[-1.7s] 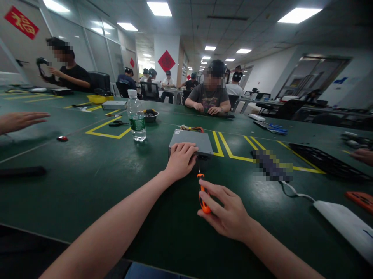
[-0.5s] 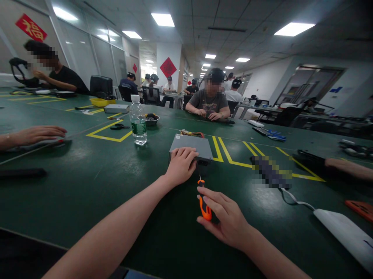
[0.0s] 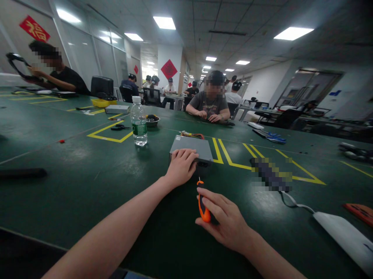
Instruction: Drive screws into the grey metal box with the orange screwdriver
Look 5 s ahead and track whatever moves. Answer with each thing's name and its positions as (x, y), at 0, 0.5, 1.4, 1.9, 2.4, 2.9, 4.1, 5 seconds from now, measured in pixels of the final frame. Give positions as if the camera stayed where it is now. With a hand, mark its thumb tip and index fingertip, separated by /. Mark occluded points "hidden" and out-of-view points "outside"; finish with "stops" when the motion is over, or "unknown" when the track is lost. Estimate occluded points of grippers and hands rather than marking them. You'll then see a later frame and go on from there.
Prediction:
orange and black screwdriver: (201, 193) (200, 193) (201, 193) (200, 194) (211, 196) (217, 196) stops
right hand: (201, 221)/(199, 203) (200, 221)/(198, 202) (202, 220)/(195, 203) (199, 224)/(195, 203) (211, 224)/(211, 205) (218, 217)/(217, 202) (219, 220)/(212, 201) (213, 228)/(214, 201)

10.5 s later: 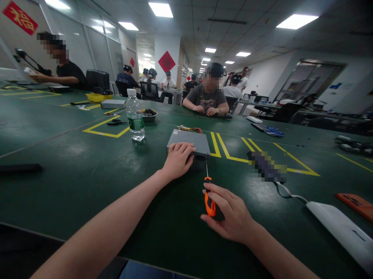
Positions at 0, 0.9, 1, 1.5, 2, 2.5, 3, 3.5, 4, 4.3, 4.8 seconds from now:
orange and black screwdriver: (209, 188) (205, 187) (204, 186) (204, 186) (199, 184) (200, 183) (201, 181) (201, 182) (198, 184) (196, 184) (194, 184)
right hand: (204, 215)/(205, 196) (204, 197)/(202, 196) (204, 196)/(202, 194) (202, 197)/(201, 195) (195, 202)/(194, 194) (197, 198)/(194, 189) (195, 201)/(196, 194) (196, 208)/(196, 189) (191, 212)/(193, 195) (190, 213)/(187, 196) (189, 215)/(185, 198)

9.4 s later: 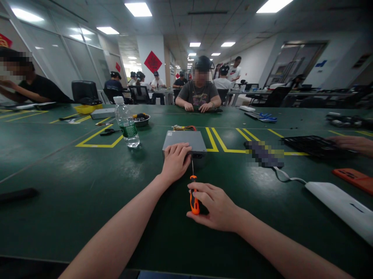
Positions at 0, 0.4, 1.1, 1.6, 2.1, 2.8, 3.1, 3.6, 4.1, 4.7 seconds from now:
orange and black screwdriver: (194, 187) (195, 187) (190, 186) (197, 187) (215, 186) (218, 183) (218, 183) (211, 185) stops
right hand: (190, 216)/(191, 199) (192, 214)/(193, 202) (189, 217)/(182, 197) (195, 216)/(196, 202) (214, 206)/(209, 196) (217, 194)/(214, 195) (217, 194)/(214, 195) (209, 206)/(206, 186) (209, 196)/(212, 190) (209, 183)/(208, 188)

